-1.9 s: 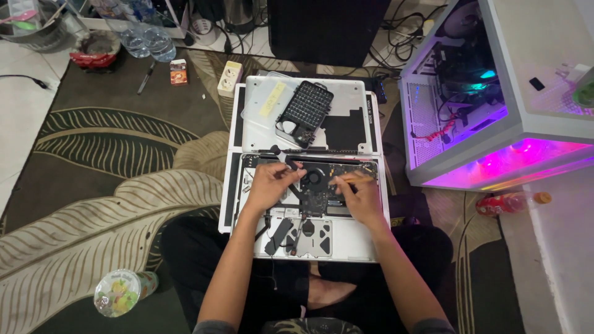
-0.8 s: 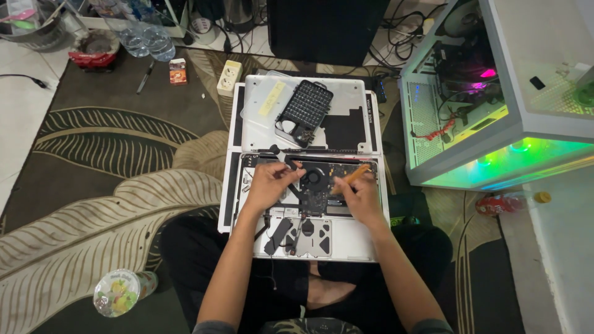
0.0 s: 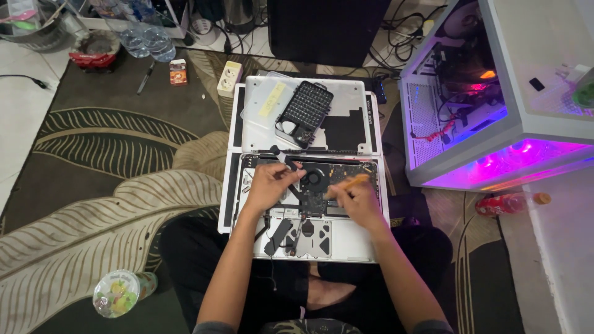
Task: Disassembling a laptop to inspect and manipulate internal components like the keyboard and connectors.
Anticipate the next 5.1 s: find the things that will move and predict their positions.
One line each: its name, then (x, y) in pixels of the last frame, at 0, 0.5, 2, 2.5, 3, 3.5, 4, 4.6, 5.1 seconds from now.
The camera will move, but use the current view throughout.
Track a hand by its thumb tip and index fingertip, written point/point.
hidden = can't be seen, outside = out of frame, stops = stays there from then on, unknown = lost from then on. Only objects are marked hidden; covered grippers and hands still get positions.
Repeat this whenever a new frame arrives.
left hand: (303, 176)/(298, 178) (302, 176)/(299, 176) (302, 176)/(296, 181) (302, 176)/(297, 178) (302, 176)/(298, 175) (302, 176)/(299, 174) (301, 176)/(297, 177) (303, 178)/(299, 177) (308, 184)/(297, 190)
right hand: (331, 189)/(333, 200) (335, 184)/(336, 194) (332, 180)/(342, 195) (334, 186)/(336, 195) (337, 176)/(339, 185) (333, 183)/(339, 189) (333, 181)/(336, 186) (331, 185)/(338, 196) (331, 185)/(338, 197)

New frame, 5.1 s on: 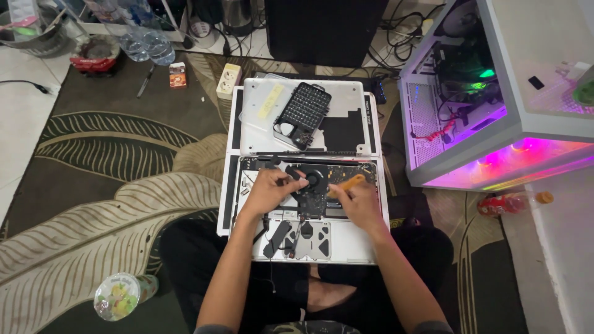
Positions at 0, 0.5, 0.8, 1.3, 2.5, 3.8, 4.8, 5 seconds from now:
right hand: (331, 185)/(339, 197) (334, 178)/(341, 194) (337, 179)/(335, 186) (332, 186)/(334, 194) (333, 187)/(336, 196) (333, 190)/(338, 198) (338, 178)/(339, 184) (340, 177)/(339, 182)

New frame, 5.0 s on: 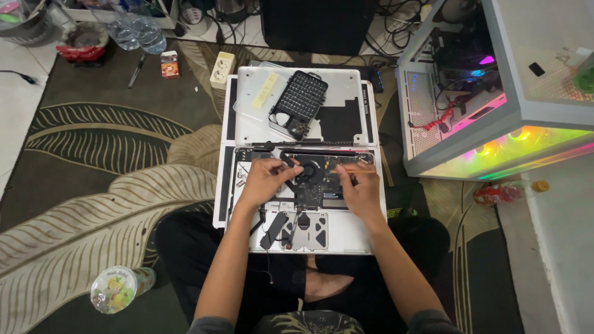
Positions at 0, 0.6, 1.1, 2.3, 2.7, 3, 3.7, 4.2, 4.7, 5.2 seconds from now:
right hand: (338, 167)/(337, 172) (336, 168)/(336, 174) (335, 171)/(335, 178) (335, 169)/(334, 176) (335, 171)/(336, 177) (334, 171)/(334, 178) (334, 168)/(334, 178) (336, 166)/(340, 179) (335, 167)/(334, 179) (335, 171)/(338, 184)

